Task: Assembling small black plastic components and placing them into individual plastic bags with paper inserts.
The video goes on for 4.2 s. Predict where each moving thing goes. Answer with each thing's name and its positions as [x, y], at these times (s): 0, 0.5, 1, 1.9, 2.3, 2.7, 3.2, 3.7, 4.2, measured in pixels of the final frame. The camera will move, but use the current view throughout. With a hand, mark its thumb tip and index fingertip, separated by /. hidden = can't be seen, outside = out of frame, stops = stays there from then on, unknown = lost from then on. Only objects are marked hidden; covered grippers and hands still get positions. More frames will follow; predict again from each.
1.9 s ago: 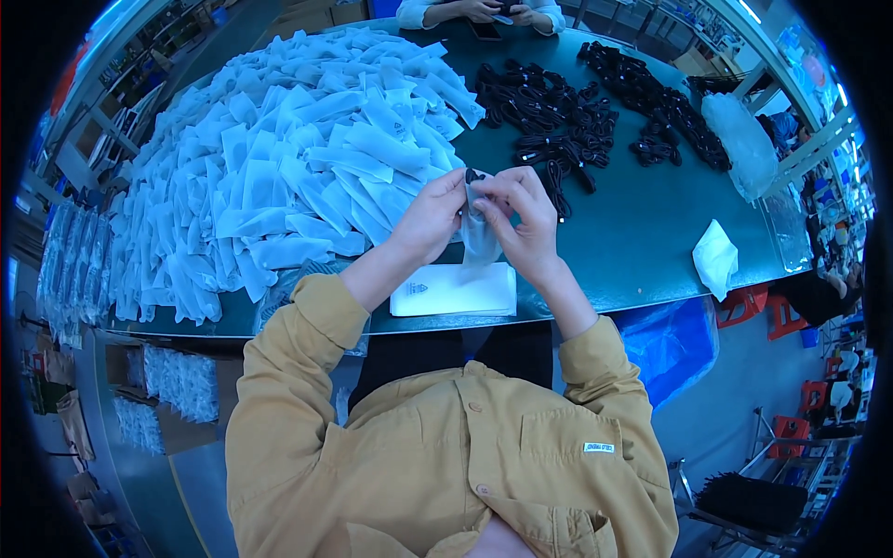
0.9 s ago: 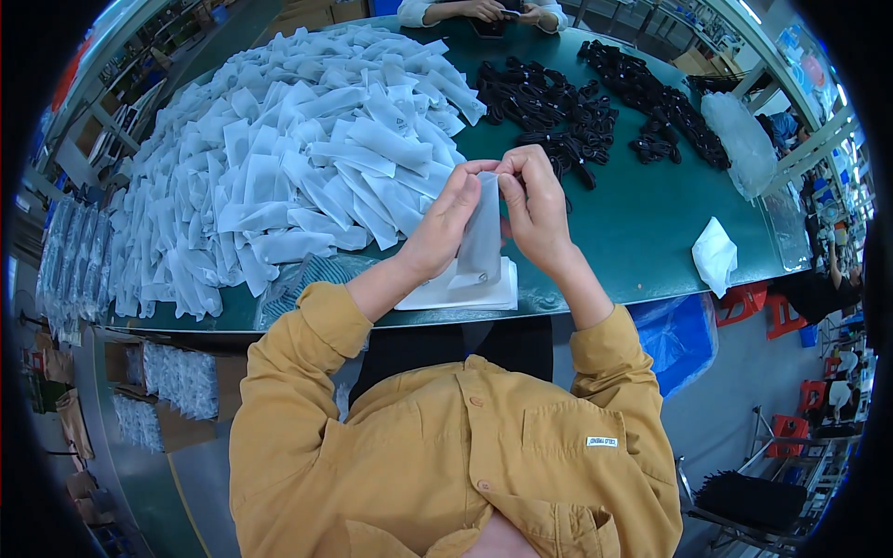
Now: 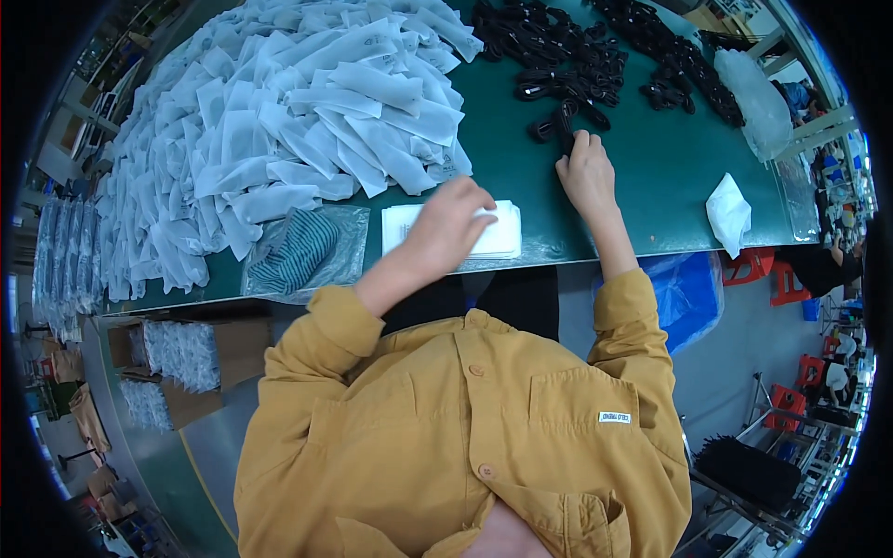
coiled black cable: [567, 135] [556, 206] [554, 233] [562, 226] [544, 232] [529, 256] [536, 218] [492, 180] [487, 203]
frosted plastic bag: [451, 230] [451, 230] [451, 230] [451, 230] [450, 232] [456, 212] [496, 234] [469, 213] [480, 222]
left hand: [489, 216]/[489, 203] [501, 230]/[495, 227] [447, 235]/[446, 223] [485, 234]/[483, 227] [490, 227]/[487, 224] [503, 239]/[504, 236] [506, 208]/[501, 206] [481, 141]/[499, 145] [487, 151]/[503, 157]
right hand: [562, 152]/[578, 137] [572, 222]/[566, 205] [572, 252]/[567, 232] [562, 238]/[568, 222] [554, 247]/[552, 224] [535, 263]/[533, 243] [535, 230]/[548, 204] [505, 204]/[508, 174] [505, 202]/[513, 194]

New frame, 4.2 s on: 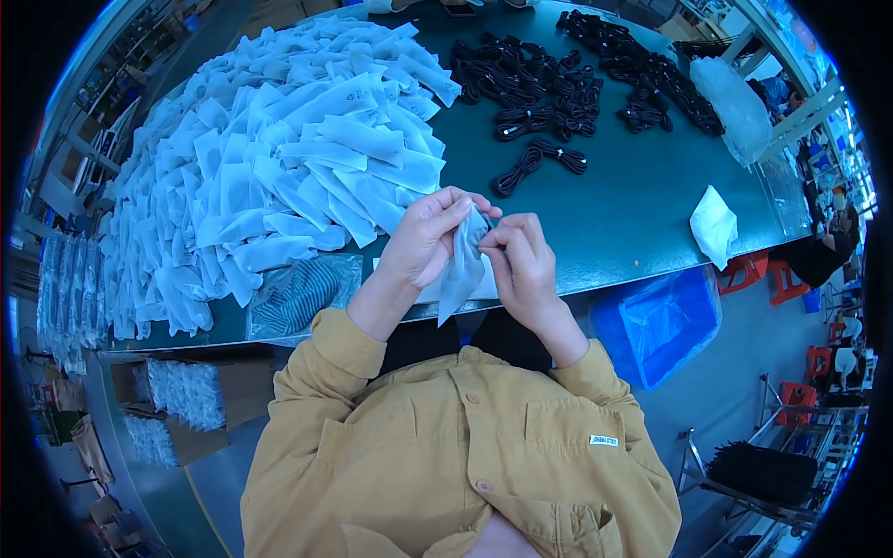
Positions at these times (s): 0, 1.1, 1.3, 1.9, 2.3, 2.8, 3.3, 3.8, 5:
coiled black cable: [516, 172] [531, 172] [540, 199] [519, 278] [518, 289] hidden hidden hidden hidden
frosted plastic bag: hidden [437, 276] [437, 276] [441, 276] [456, 275] [377, 149] hidden hidden hidden
coiled black cable: [560, 155] [560, 155] [560, 155] [560, 155] [560, 155] [560, 155] [552, 192] [538, 269] [501, 248]
frosted plastic bag: hidden hidden hidden hidden hidden [437, 277] [437, 277] [438, 276] [478, 266]
left hand: [465, 198]/[481, 202] [472, 249]/[467, 238] [487, 274]/[481, 267] [478, 264]/[476, 263] [490, 276]/[487, 276] [350, 127]/[356, 121] [488, 274]/[483, 268] [480, 267]/[478, 266] [488, 249]/[485, 251]
right hand: [485, 244]/[491, 237] [515, 191]/[527, 186] [542, 207]/[548, 202] [543, 295]/[539, 278] [526, 295]/[523, 275] [545, 187]/[548, 165] [554, 205]/[562, 194] [544, 284]/[549, 261] [508, 274]/[519, 259]

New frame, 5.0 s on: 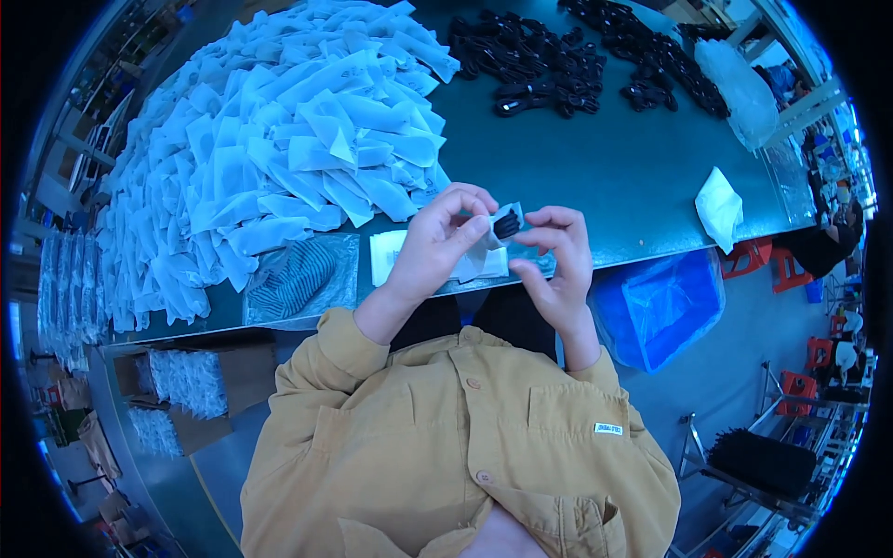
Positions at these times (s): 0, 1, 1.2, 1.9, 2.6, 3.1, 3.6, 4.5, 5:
frosted plastic bag: [481, 244] [330, 84] [338, 83] hidden hidden hidden hidden hidden hidden
heap of bagged cables: [272, 151] [272, 151] [272, 151] [272, 151] [259, 133] [261, 116] [283, 99] [252, 155] [252, 155]
heap of coiled black cables: [530, 61] [530, 61] [530, 61] [530, 61] [530, 61] [530, 61] [523, 75] [524, 120] [544, 117]
left hand: [492, 226]/[489, 228] [322, 102]/[319, 108] [329, 100]/[324, 107] [387, 166]/[390, 107] [325, 177]/[350, 135] [312, 159]/[327, 122] [310, 163]/[325, 131] [293, 278]/[286, 248] [323, 266]/[310, 262]
right hand: [513, 252]/[524, 237] [519, 171]/[518, 173] [519, 175]/[518, 177] [490, 197]/[503, 153] [366, 186]/[384, 109] [429, 81]/[433, 64] [469, 39]/[488, 29] [484, 129]/[495, 116] [501, 162]/[501, 145]

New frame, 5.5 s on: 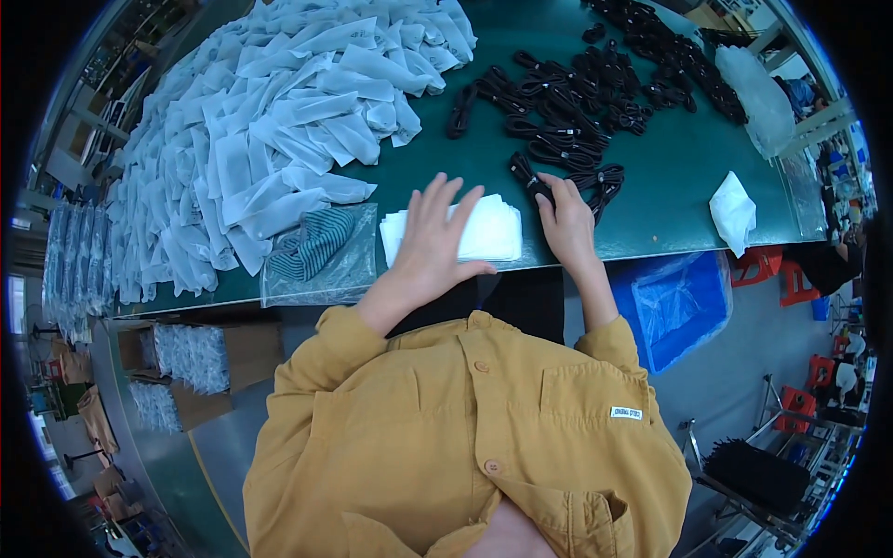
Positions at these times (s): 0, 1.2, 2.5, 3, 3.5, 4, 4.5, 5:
coiled black cable: [532, 180] [524, 255] hidden hidden hidden hidden hidden hidden
frosted plastic bag: [453, 233] [454, 211] [383, 100] [397, 120] [397, 120] [397, 120] [397, 120] hidden
coiled black cable: [593, 177] [593, 177] [584, 174] [584, 178] [548, 244] [537, 274] [535, 233] hidden
frosted plastic bag: hidden hidden [449, 239] [449, 239] [451, 238] [460, 208] [495, 237] [391, 105]
left hand: [474, 256]/[468, 200] [494, 232]/[491, 230] [351, 93]/[353, 88] [495, 238]/[492, 232] [488, 229]/[484, 226] [506, 253]/[508, 250] [512, 216]/[506, 215] [474, 198]/[470, 188]
right hand: [543, 196]/[543, 176] [546, 267]/[541, 245] [572, 170]/[578, 154] [574, 189]/[586, 177] [550, 252]/[553, 236] [532, 257]/[529, 263] [531, 228]/[547, 219] [584, 216]/[599, 210]

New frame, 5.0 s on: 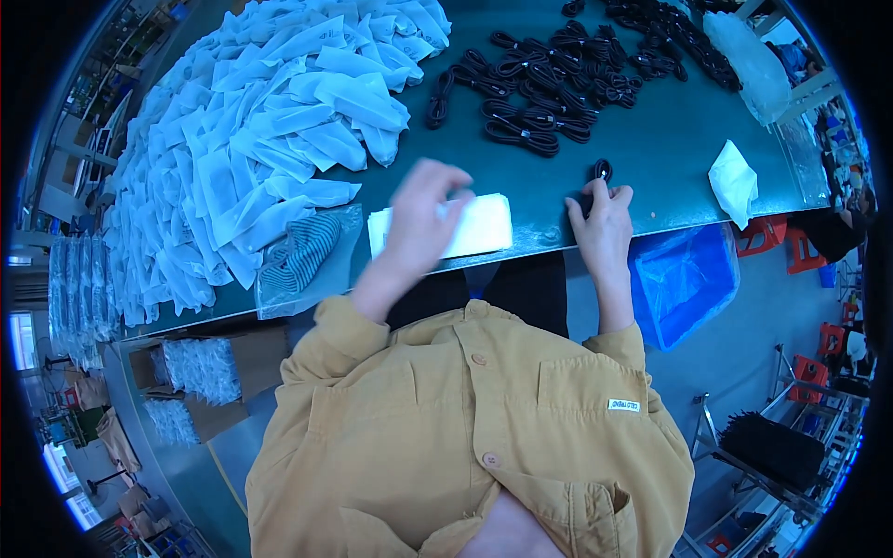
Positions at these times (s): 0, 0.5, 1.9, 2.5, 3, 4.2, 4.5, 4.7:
coiled black cable: [594, 187] [543, 217] hidden hidden hidden hidden hidden hidden
frosted plastic bag: [446, 227] [437, 231] [379, 132] [379, 132] [379, 132] hidden hidden hidden
coiled black cable: [520, 138] [520, 138] [536, 158] [538, 203] [528, 241] hidden hidden hidden
frosted plastic bag: hidden hidden [435, 231] [437, 231] [449, 210] [349, 100] stops
coiled black cable: hidden hidden [514, 123] [514, 123] [514, 123] [518, 147] [541, 193] [535, 221]
coiled black cable: hidden hidden hidden [557, 123] [557, 123] [566, 143] stops
left hand: [458, 188]/[452, 178] [480, 222]/[474, 219] [487, 227]/[485, 219] [482, 220]/[477, 218] [505, 229]/[499, 228] [488, 226]/[484, 215] [483, 222]/[477, 220] [482, 219]/[478, 218]
right hand: [577, 196]/[592, 189] [552, 229]/[554, 207] [537, 175]/[534, 154] [536, 212]/[543, 194] [523, 232]/[521, 220] [536, 158]/[538, 141] [546, 213]/[553, 197] [549, 235]/[554, 219]

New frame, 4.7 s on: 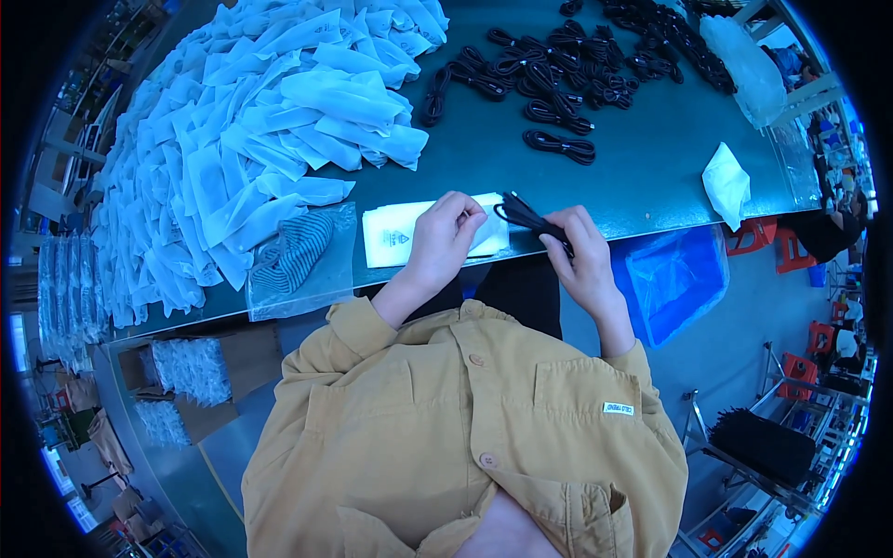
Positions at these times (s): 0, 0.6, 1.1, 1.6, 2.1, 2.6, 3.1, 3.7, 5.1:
coiled black cable: [533, 222] [525, 239] [532, 243] [496, 186] [478, 183] [487, 193] [487, 200] [510, 174] hidden
frosted plastic bag: [434, 230] [436, 221] [449, 224] [474, 192] [477, 217] [487, 228] [475, 237] [510, 171] hidden
coiled black cable: [560, 146] [560, 146] [560, 146] [560, 146] [560, 146] [560, 146] [560, 146] hidden [522, 231]
left hand: [479, 218]/[475, 218] [486, 222]/[483, 221] [505, 230]/[500, 227] [486, 159]/[489, 166] [456, 146]/[469, 154] [468, 160]/[477, 167] [468, 166]/[481, 171] [528, 213]/[497, 146] [479, 221]/[475, 219]
right hand: [547, 236]/[552, 220] [522, 254]/[533, 227] [523, 239]/[531, 225] [502, 210]/[512, 179] [492, 207]/[500, 190] [508, 201]/[515, 193] [506, 210]/[517, 209] [558, 145]/[561, 145] [540, 247]/[535, 219]

